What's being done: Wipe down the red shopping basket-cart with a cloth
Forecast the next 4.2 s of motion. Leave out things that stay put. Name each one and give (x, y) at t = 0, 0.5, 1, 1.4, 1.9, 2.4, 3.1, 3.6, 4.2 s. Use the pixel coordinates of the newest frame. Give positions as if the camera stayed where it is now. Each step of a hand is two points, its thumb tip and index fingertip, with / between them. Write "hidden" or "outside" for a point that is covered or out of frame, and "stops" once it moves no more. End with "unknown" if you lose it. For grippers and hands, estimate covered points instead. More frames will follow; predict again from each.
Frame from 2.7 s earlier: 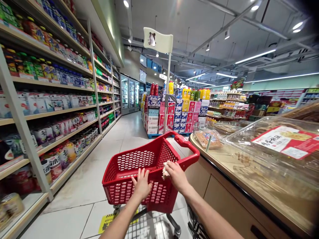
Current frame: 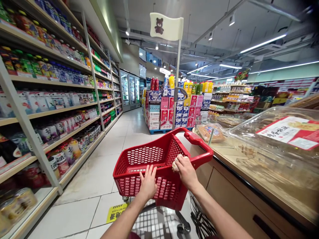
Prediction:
off-white cleaning cloth: (176, 165) (188, 159) (192, 157) (178, 164) (161, 172) (146, 174) (145, 176) (152, 175) (159, 173)
left hand: (153, 186)/(156, 168) (153, 187)/(156, 167) (153, 188)/(157, 168) (180, 169)/(181, 158) (153, 175)/(158, 168) (135, 180)/(141, 171) (131, 183)/(138, 171) unknown
right hand: (187, 163)/(182, 160) (190, 160)/(186, 155) (191, 160)/(189, 154) (177, 163)/(178, 153) (173, 168)/(172, 160) (174, 174)/(172, 167) (173, 176)/(171, 170) (177, 170)/(176, 164) (181, 169)/(178, 163)

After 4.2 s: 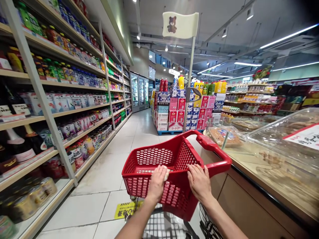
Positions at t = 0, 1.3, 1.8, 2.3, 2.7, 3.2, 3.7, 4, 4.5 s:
red shopping cart with bear flag: (168, 171) (166, 185) (168, 187) (168, 187) (168, 189) (169, 185) (169, 181) stops
off-white cleaning cloth: (166, 175) (174, 180) (159, 188) (123, 199) (137, 204) (150, 194) (160, 184) (174, 180) (183, 201)
left hand: (155, 178)/(162, 169) (164, 185)/(170, 176) (159, 195)/(160, 182) (115, 210)/(117, 205) (125, 207)/(126, 201) (138, 202)/(139, 194) (150, 203)/(151, 194) (156, 201)/(158, 191) (171, 201)/(172, 191)
right hand: (190, 172)/(187, 165) (194, 184)/(188, 172) (160, 204)/(161, 187) (127, 202)/(123, 199) (138, 204)/(135, 201) (153, 201)/(149, 193) (165, 199)/(161, 191) (178, 199)/(174, 190) (193, 201)/(185, 192)

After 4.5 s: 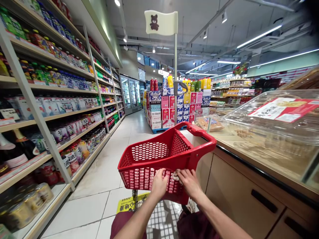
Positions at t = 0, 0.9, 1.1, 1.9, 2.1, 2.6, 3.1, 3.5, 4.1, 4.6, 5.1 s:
red shopping cart with bear flag: (161, 161) (160, 163) (161, 162) (161, 163) (162, 164) (164, 165) (166, 168) (166, 168) (163, 165) (162, 164) (158, 163)
off-white cleaning cloth: (176, 175) (190, 165) (212, 144) (182, 159) (173, 157) (157, 164) (134, 184) (126, 185) (137, 183) (167, 160) (169, 162)
left hand: (165, 176)/(166, 169) (174, 169)/(175, 160) (175, 169)/(176, 160) (163, 175)/(165, 162) (157, 176)/(158, 163) (141, 182)/(143, 168) (116, 192)/(117, 179) (110, 192)/(112, 179) (123, 186)/(125, 173) (135, 179)/(138, 165) (162, 162)/(163, 156)
right hand: (184, 174)/(177, 168) (202, 164)/(196, 162) (210, 158)/(206, 153) (187, 166)/(182, 163) (179, 167)/(173, 161) (160, 175)/(155, 169) (132, 186)/(128, 183) (128, 189)/(124, 186) (137, 183)/(133, 180) (168, 163)/(162, 158) (176, 160)/(170, 160)

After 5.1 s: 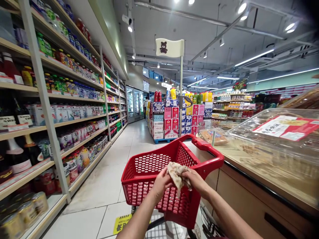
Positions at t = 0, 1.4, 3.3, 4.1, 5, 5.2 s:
off-white cleaning cloth: (177, 176) (182, 170) (175, 170) (158, 179) (130, 180) (154, 177)
left hand: (170, 175)/(170, 169) (164, 194)/(162, 174) (153, 198)/(151, 178) (153, 180)/(157, 173) (133, 181)/(138, 175) (154, 181)/(156, 173)
right hand: (184, 174)/(178, 173) (194, 172)/(187, 164) (181, 173)/(175, 166) (190, 177)/(185, 168) (187, 173)/(185, 167) (185, 176)/(181, 170)

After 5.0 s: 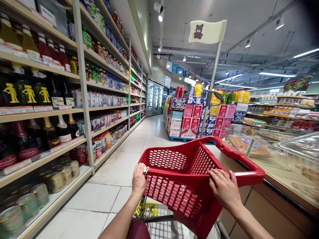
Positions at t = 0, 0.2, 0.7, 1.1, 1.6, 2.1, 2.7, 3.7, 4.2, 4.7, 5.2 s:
off-white cleaning cloth: (146, 170) (169, 173) (166, 175) (159, 173) (154, 175) (168, 175) (187, 175) (202, 172) (214, 180) (185, 177) (153, 170)
left hand: (148, 172)/(153, 166) (169, 177)/(172, 169) (155, 178)/(163, 170) (148, 176)/(155, 167) (146, 178)/(155, 169) unknown
right hand: (210, 179)/(207, 172) (206, 182)/(202, 174) (204, 183)/(202, 176) (206, 183)/(202, 177) (213, 184)/(209, 176) (220, 183)/(215, 174) (235, 181)/(230, 172) (256, 185)/(251, 172) (232, 182)/(228, 170) (206, 181)/(203, 171) (192, 183)/(189, 175)

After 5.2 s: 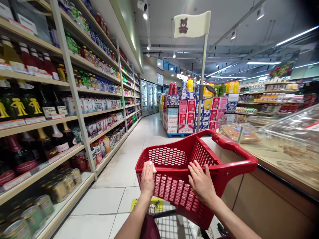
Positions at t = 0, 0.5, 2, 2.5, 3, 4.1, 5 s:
red shopping cart with bear flag: (184, 171) (185, 172) (182, 166) (187, 163) (192, 161) (181, 169) (185, 165)
off-white cleaning cloth: (153, 167) (158, 168) (172, 166) (199, 158) (225, 151) (200, 165) (202, 164)
left hand: (153, 176)/(158, 163) (147, 174)/(153, 165) (164, 173)/(163, 163) unknown
right hand: (189, 174)/(185, 167) (177, 176)/(175, 168) (175, 169)/(172, 165) unknown

